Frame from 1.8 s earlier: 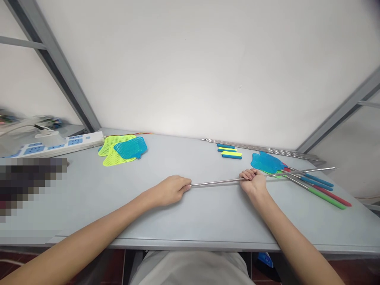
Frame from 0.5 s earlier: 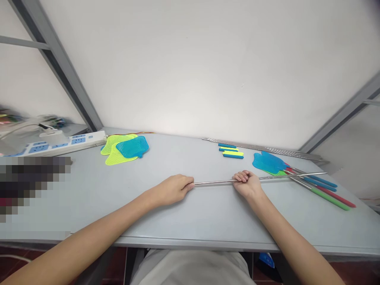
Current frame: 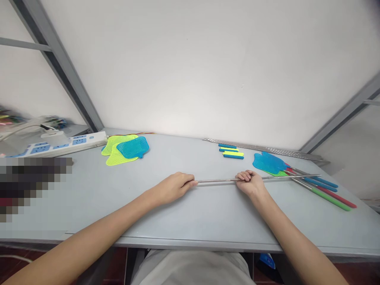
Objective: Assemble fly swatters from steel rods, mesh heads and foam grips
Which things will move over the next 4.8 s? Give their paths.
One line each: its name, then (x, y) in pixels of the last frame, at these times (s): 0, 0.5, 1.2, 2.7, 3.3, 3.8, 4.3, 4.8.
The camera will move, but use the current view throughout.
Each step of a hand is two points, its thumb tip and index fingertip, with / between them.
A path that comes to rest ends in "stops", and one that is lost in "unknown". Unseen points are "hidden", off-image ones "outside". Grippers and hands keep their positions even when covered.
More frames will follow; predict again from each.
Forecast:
left hand: (197, 182)/(188, 191) (200, 186)/(186, 194) (199, 182)/(189, 191) (198, 181)/(194, 189) (199, 181)/(198, 185) (198, 182)/(198, 186) (195, 183)/(193, 192) (194, 182)/(193, 189)

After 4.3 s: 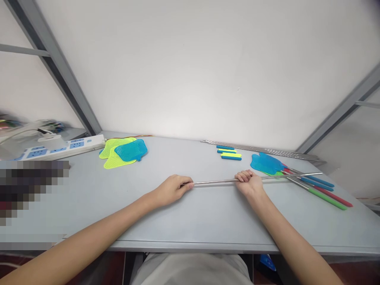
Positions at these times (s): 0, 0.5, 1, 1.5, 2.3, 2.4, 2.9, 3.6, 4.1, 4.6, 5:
steel rod: (233, 180) (234, 180) (234, 179) (235, 180) (233, 180) (233, 181) (231, 182) (229, 183) (228, 185) (259, 186) (258, 188)
right hand: (245, 173)/(252, 176) (251, 169)/(254, 176) (256, 166)/(257, 177) (260, 164)/(258, 177) (261, 165)/(257, 178) (260, 165)/(256, 178) (256, 166)/(253, 179) (254, 168)/(252, 181) (252, 170)/(250, 182) (248, 173)/(247, 184) (246, 175)/(245, 186)

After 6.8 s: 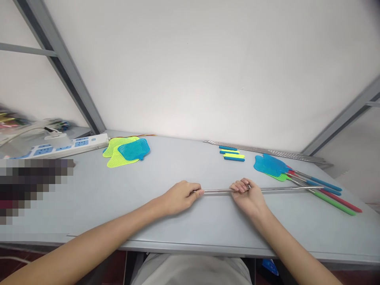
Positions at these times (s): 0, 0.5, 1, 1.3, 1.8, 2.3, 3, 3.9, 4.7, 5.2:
steel rod: (262, 190) (240, 188) (240, 189) (239, 189) (239, 189) (238, 193) (273, 198) (265, 202) (269, 192) (276, 189)
left hand: (203, 192)/(195, 202) (204, 191)/(197, 201) (204, 192)/(198, 199) (202, 191)/(200, 192) (202, 192)/(196, 200) (200, 193)/(193, 204) (201, 197)/(192, 205) (201, 198)/(196, 207) (206, 199)/(201, 205) (204, 192)/(202, 198)
right hand: (243, 180)/(249, 186) (252, 178)/(259, 181) (252, 180)/(259, 184) (252, 181)/(259, 183) (252, 181)/(259, 184) (254, 183)/(260, 190) (259, 182)/(260, 194) unknown

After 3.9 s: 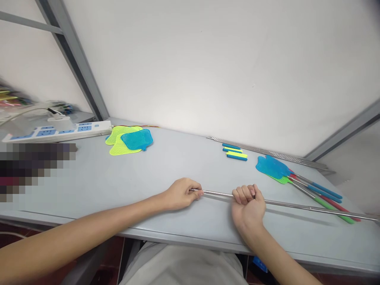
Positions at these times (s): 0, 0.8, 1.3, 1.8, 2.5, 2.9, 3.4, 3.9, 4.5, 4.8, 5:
steel rod: (267, 202) (272, 192) (281, 190) (281, 192) (289, 206) (289, 210) (281, 209) (279, 211) (277, 200) (275, 193) (270, 193)
left hand: (202, 193)/(196, 201) (208, 194)/(201, 199) (207, 187)/(204, 192) (205, 190)/(195, 199) (204, 193)/(194, 202) (205, 196)/(196, 204) (205, 198)/(196, 205) (205, 198)/(196, 204) (207, 192)/(199, 202) (207, 186)/(203, 201) (211, 194)/(204, 200)

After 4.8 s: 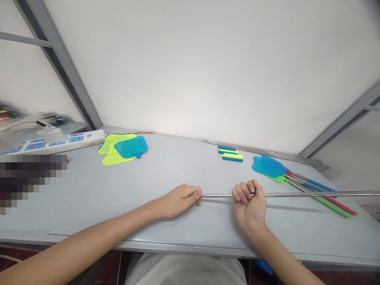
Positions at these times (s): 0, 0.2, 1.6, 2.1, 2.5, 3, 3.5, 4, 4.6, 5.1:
steel rod: (270, 195) (265, 195) (238, 180) (236, 180) (237, 182) (239, 184) (236, 183) (234, 180) (228, 166) (200, 180)
left hand: (203, 192)/(199, 207) (207, 200)/(201, 206) (191, 172)/(191, 177) (187, 172)/(186, 178) (189, 176)/(186, 184) (190, 176)/(183, 185) (189, 175)/(183, 185) (182, 166)/(180, 175) (174, 152)/(173, 156) (155, 141)/(155, 141)
right hand: (252, 181)/(253, 193) (250, 181)/(250, 193) (259, 175)/(258, 183) (254, 176)/(254, 182) (255, 175)/(256, 182) (255, 176)/(256, 182) (253, 176)/(256, 182) (256, 178)/(256, 177) (282, 174)/(278, 174) (245, 216)/(231, 211)

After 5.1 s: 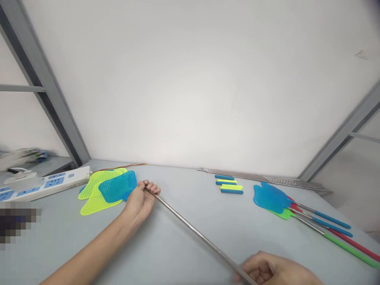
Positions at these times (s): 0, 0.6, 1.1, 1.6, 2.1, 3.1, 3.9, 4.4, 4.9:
steel rod: (199, 234) (194, 209) (193, 209) (194, 210) (192, 212) (193, 215) (196, 217) (199, 222) (201, 224)
left hand: (148, 180)/(147, 183) (167, 165)/(173, 170) (168, 173)/(173, 178) (167, 174)/(171, 181) (166, 177)/(171, 184) (163, 180)/(170, 187) (185, 187)/(185, 198) (188, 194)/(188, 207) (191, 197)/(189, 209)
right hand: outside/(240, 279) (202, 213)/(200, 224) (201, 213)/(205, 228) (203, 213)/(208, 230) (202, 213)/(208, 231) (203, 220)/(212, 236) (203, 223)/(196, 226) (202, 219)/(204, 231) (202, 219)/(204, 230)

